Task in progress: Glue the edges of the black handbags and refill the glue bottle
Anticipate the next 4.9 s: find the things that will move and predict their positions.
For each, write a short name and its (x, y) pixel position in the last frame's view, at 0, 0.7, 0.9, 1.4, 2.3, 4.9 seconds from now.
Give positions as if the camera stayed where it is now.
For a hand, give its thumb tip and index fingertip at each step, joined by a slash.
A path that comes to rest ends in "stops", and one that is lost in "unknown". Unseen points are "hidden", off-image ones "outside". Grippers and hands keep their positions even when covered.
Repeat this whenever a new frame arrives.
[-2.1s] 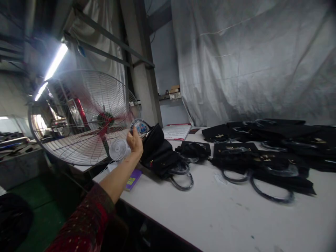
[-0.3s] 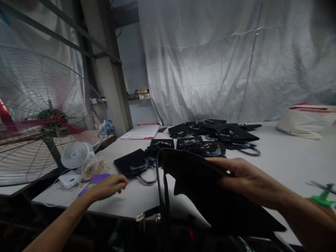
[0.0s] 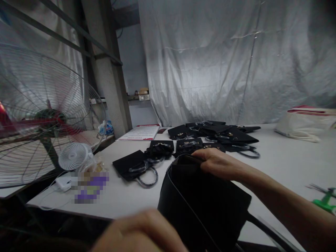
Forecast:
black handbag with plastic-wrapped handles: (202, 203) (220, 205) (196, 199) (202, 204) (197, 217) (183, 192)
left hand: outside (182, 231)/(179, 207) (179, 195)/(171, 179) (190, 177)/(188, 182) (178, 193)/(181, 198) (176, 200)/(180, 201)
right hand: (205, 170)/(194, 169) (222, 176)/(198, 160) (215, 188)/(202, 161) (222, 188)/(218, 170) (225, 235)/(222, 223) unknown

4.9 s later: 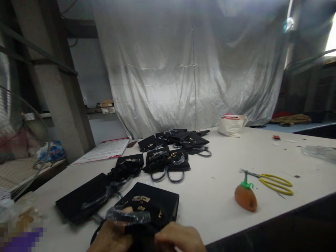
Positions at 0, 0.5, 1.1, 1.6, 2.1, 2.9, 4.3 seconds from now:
black handbag with plastic-wrapped handles: (147, 213) (133, 207) (140, 222) (144, 227) (157, 230) (154, 247) outside
amber glue bottle with green nozzle: (246, 197) (246, 197) (246, 197) (246, 197) (246, 197) (248, 208) (215, 208)
left hand: (138, 229)/(144, 226) (116, 205)/(123, 202) (132, 192)/(135, 186) (161, 187)/(161, 191) (168, 201)/(172, 196) (169, 203)/(171, 195) (182, 208)/(177, 204)

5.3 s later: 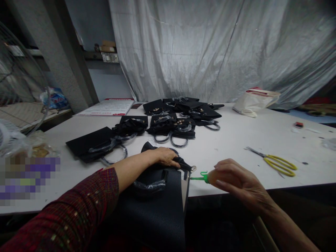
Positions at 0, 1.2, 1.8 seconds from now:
amber glue bottle with green nozzle: (219, 178) (219, 186) (218, 190)
right hand: (216, 181)/(214, 173) (218, 188)/(217, 179) (221, 195)/(219, 186)

